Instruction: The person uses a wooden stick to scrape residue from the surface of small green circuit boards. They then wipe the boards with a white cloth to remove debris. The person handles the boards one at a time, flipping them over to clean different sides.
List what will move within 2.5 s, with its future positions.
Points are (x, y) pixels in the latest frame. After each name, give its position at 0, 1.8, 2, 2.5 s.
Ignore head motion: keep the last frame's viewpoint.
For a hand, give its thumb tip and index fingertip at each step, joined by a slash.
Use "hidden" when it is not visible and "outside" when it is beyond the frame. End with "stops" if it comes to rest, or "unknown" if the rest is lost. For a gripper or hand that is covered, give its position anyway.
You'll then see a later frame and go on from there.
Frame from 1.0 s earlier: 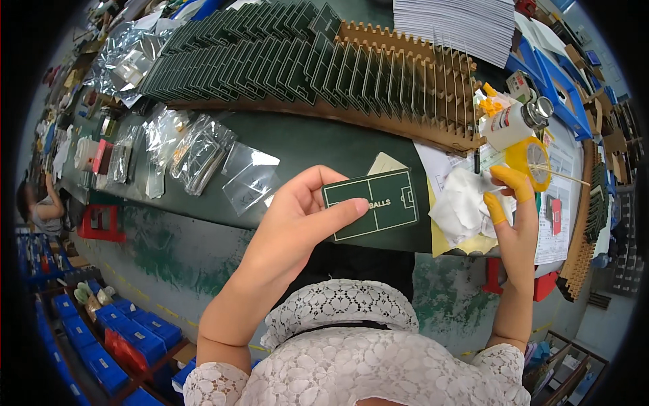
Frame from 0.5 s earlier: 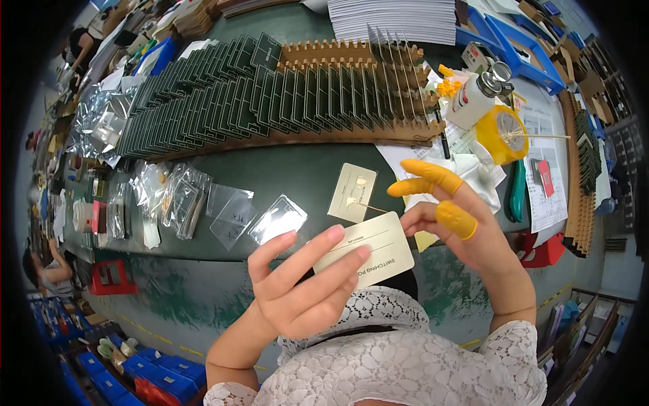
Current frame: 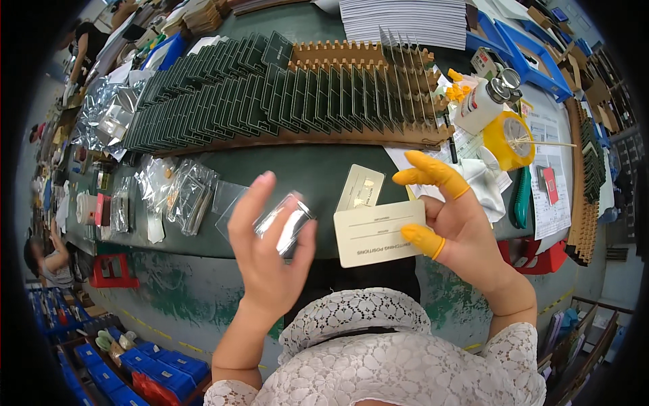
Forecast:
green circuit board with cream back: (380, 232) (353, 215) (363, 222) (369, 236)
left hand: (303, 219)/(294, 198) (337, 217)/(331, 209) (350, 223)/(342, 211) (359, 258)/(373, 256)
right hand: (405, 238)/(409, 157) (402, 219)/(408, 149) (381, 234)/(384, 157) (384, 237)/(374, 167)

